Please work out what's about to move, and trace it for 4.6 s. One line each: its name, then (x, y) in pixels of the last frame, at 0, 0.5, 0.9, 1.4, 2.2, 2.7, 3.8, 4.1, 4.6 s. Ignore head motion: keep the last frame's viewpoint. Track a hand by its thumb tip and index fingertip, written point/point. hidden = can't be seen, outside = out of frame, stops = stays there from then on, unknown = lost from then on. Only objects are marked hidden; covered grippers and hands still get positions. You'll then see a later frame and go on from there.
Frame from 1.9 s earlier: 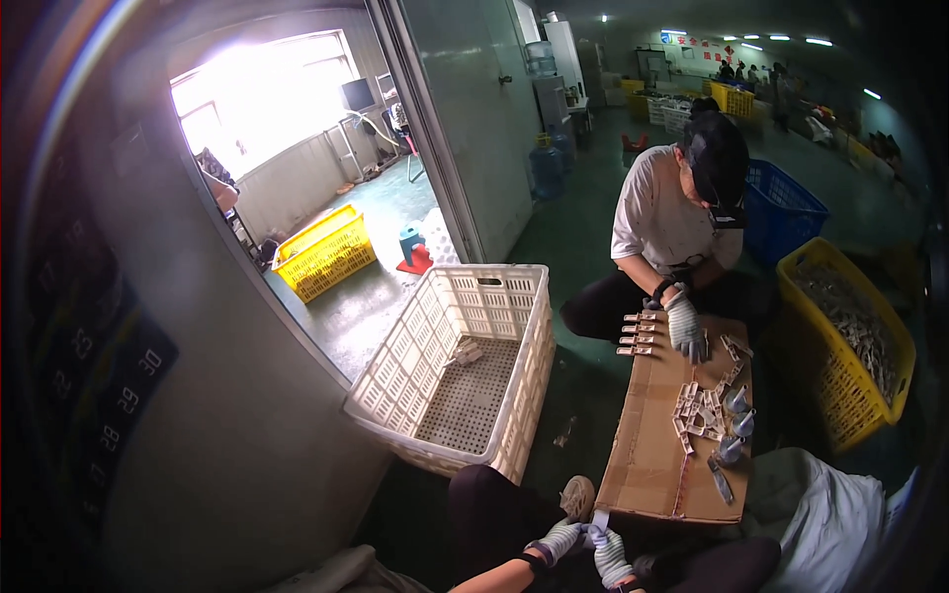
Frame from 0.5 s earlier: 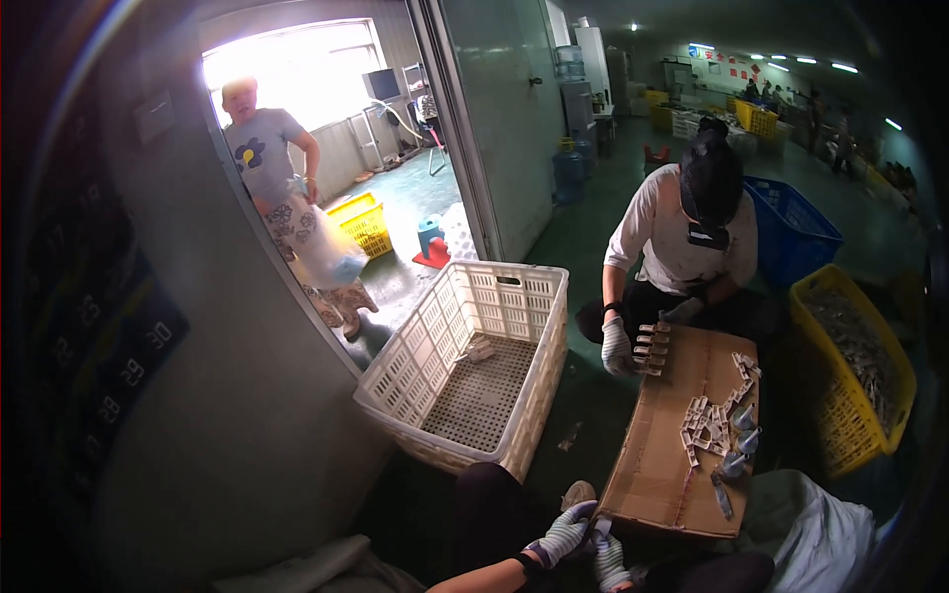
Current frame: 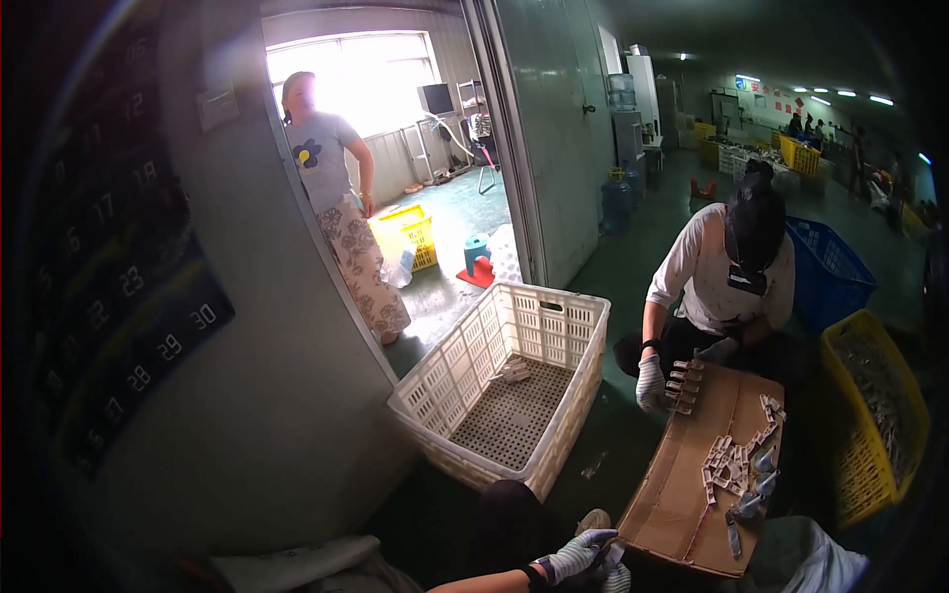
left hand: (598, 548)/(615, 534) (622, 544)/(616, 558) (598, 562)/(616, 547) (615, 553)/(617, 555) (610, 562)/(627, 553) (614, 560)/(625, 555) (598, 558)/(615, 547) (604, 552)/(614, 549) (611, 552)/(616, 549)
right hand: (598, 535)/(589, 538) (605, 560)/(598, 562) (601, 560)/(593, 558) (602, 561)/(595, 558) (613, 562)/(607, 559) (611, 564)/(605, 561) (602, 561)/(596, 559) stops

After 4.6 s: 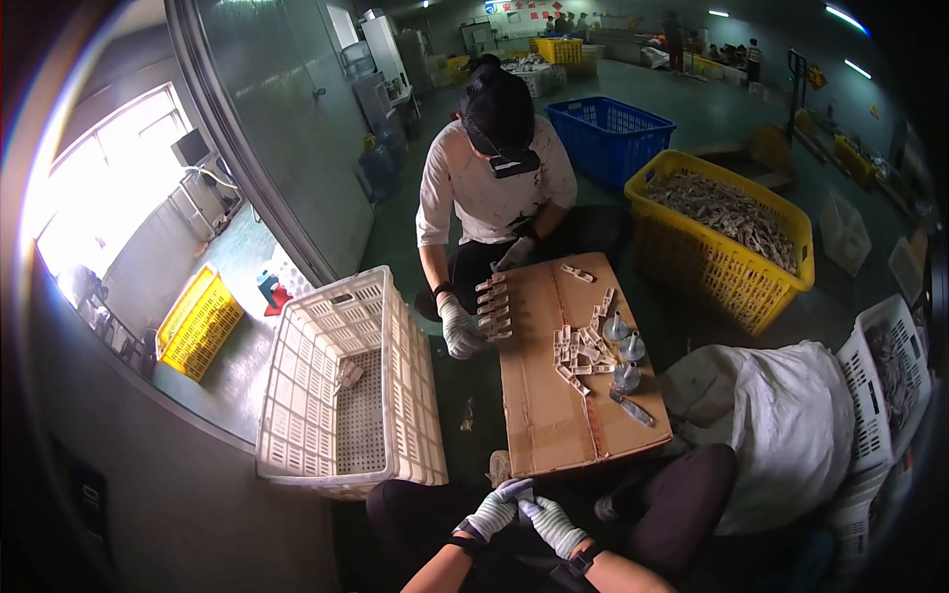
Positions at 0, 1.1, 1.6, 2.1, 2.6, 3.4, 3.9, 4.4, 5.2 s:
left hand: (522, 487)/(527, 480) (527, 488)/(528, 483) (526, 497)/(532, 482) (530, 489)/(533, 483) (542, 481)/(546, 483) (529, 487)/(541, 478) (533, 482)/(540, 489) stops

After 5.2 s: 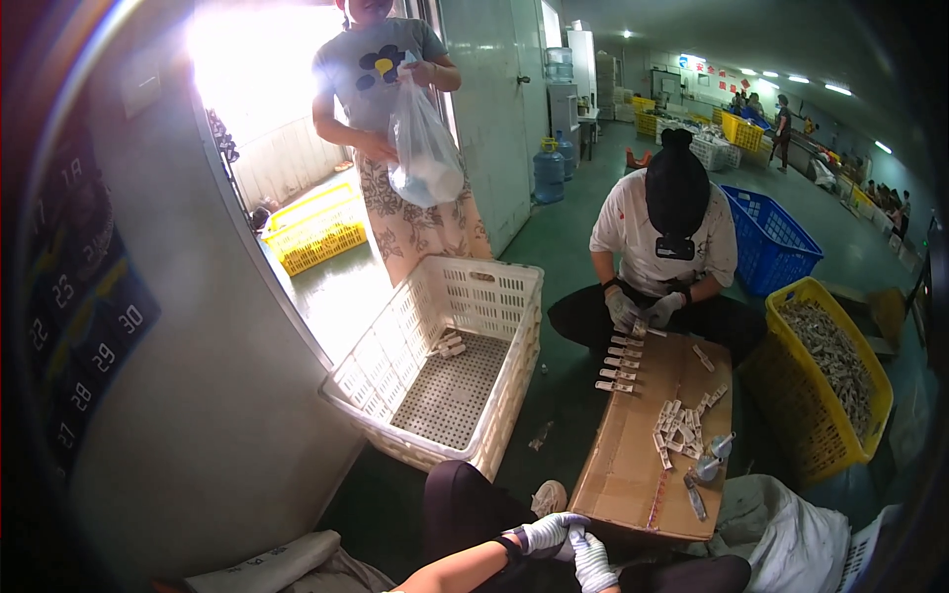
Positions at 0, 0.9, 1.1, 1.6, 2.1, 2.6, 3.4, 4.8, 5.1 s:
left hand: (594, 523)/(595, 537) (595, 522)/(593, 535) (582, 524)/(586, 530) (578, 522)/(579, 527) (574, 520)/(577, 525) (573, 520)/(575, 526) (575, 520)/(570, 531) (565, 523)/(575, 520) (565, 525)/(575, 522)

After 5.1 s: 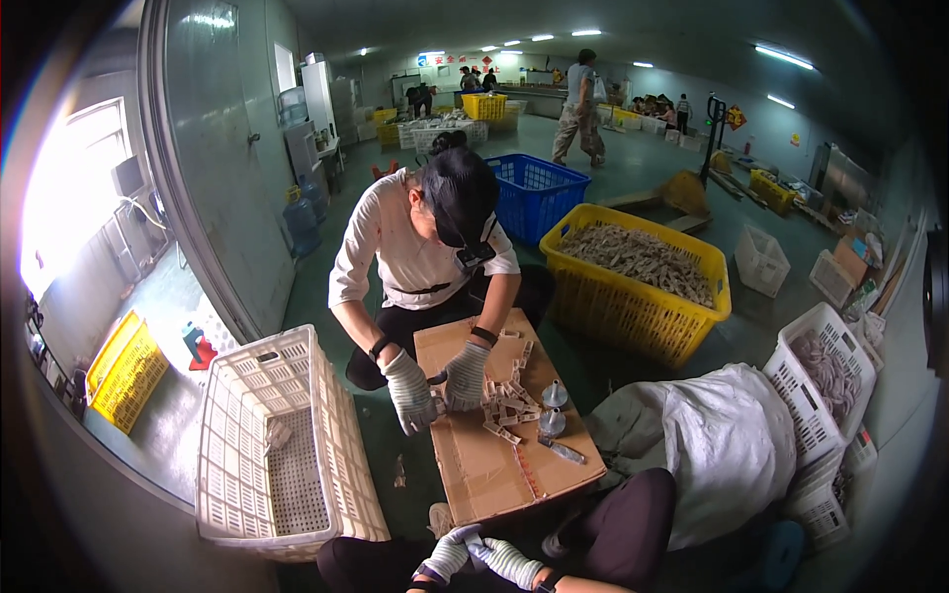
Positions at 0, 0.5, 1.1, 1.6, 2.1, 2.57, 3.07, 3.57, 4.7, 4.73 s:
roll of clear tape: (474, 549) (479, 544) (477, 552) (476, 557) (481, 558) (486, 555) (485, 550) (487, 550) (493, 555) (496, 557)
small flat metal knife: (564, 449) (564, 449) (564, 449) (564, 449) (553, 452) (549, 478) (540, 480) (514, 491) hidden hidden
left hand: (469, 536)/(476, 528) (476, 536)/(479, 524) (480, 545)/(485, 529) (476, 539)/(480, 529) (480, 539)/(484, 530) (491, 541)/(493, 531) (488, 537)/(487, 527) (489, 537)/(488, 525) (491, 544)/(492, 532) (492, 546)/(495, 535)
right hand: (472, 548)/(466, 550) (472, 547)/(468, 549) (471, 553)/(468, 555) (527, 500)/(527, 491) (563, 470)/(563, 451) (562, 482)/(561, 473) (553, 487)/(550, 478) (526, 495)/(527, 489) (489, 524)/(492, 520) (489, 524)/(491, 521)

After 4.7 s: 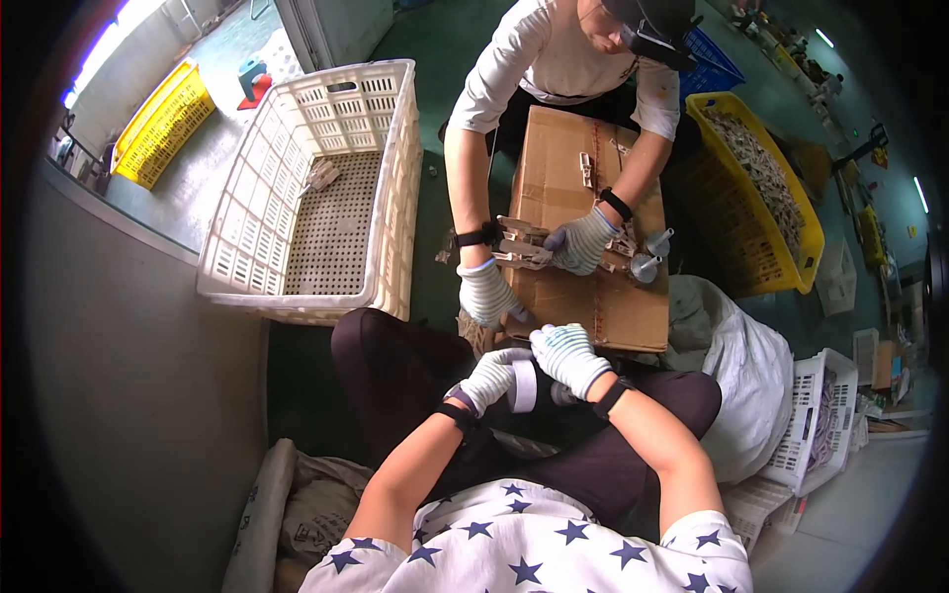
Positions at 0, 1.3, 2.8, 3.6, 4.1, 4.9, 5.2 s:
roll of clear tape: (523, 385) (546, 335) (559, 390) (566, 396) (567, 397) (560, 395) (556, 395)
left hand: (526, 372)/(533, 360) (557, 291)/(563, 287) (547, 181)/(492, 162) (558, 184)/(500, 167) (559, 187)/(500, 171) (549, 188)/(491, 172) (545, 189)/(488, 174)
right hand: (538, 345)/(539, 343) (537, 354)/(531, 337) (570, 391)/(534, 393) (567, 411)/(544, 393) (564, 414)/(546, 395) (558, 410)/(540, 394) (554, 410)/(536, 393)

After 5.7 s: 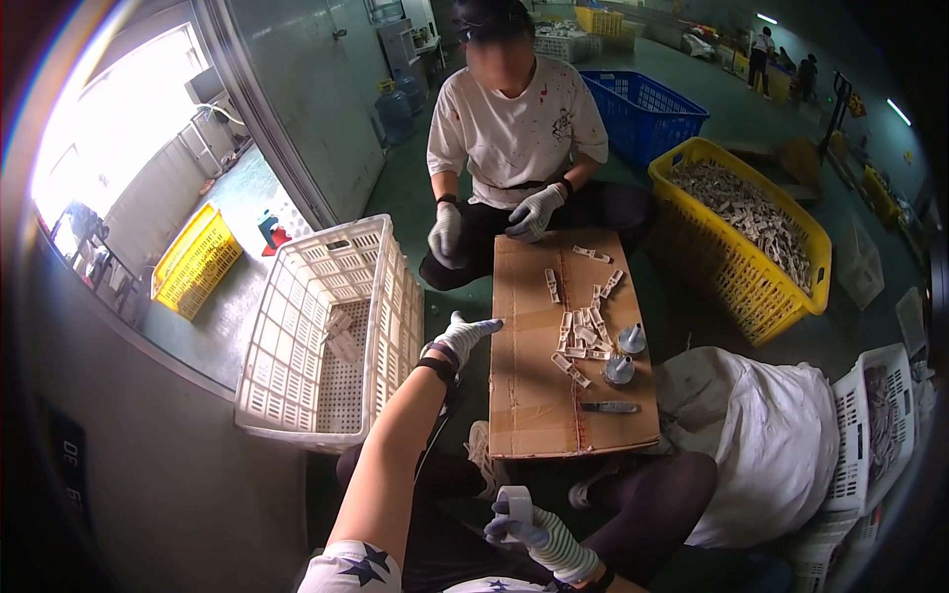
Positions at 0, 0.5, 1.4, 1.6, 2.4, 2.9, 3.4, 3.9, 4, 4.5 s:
roll of clear tape: (515, 511) (514, 510) (501, 504) (541, 486) (500, 519) (497, 515) (500, 492) (511, 491) (511, 490) (505, 483)
left hand: (500, 324)/(458, 316) (499, 323)/(457, 315) (463, 290)/(457, 289) (532, 293)/(499, 288) (480, 434)/(487, 435) (490, 442)/(498, 443) (490, 446)/(497, 446) (489, 449)/(497, 448) (491, 449)/(498, 448) (490, 454)/(498, 460)
right hand: (509, 526)/(499, 509) (509, 524)/(497, 510) (490, 529)/(484, 510) (524, 511)/(521, 493) (491, 528)/(483, 521) (486, 531)/(482, 518) (494, 497)/(490, 490) (503, 494)/(499, 490) (503, 494)/(500, 489) (499, 492)/(499, 480)

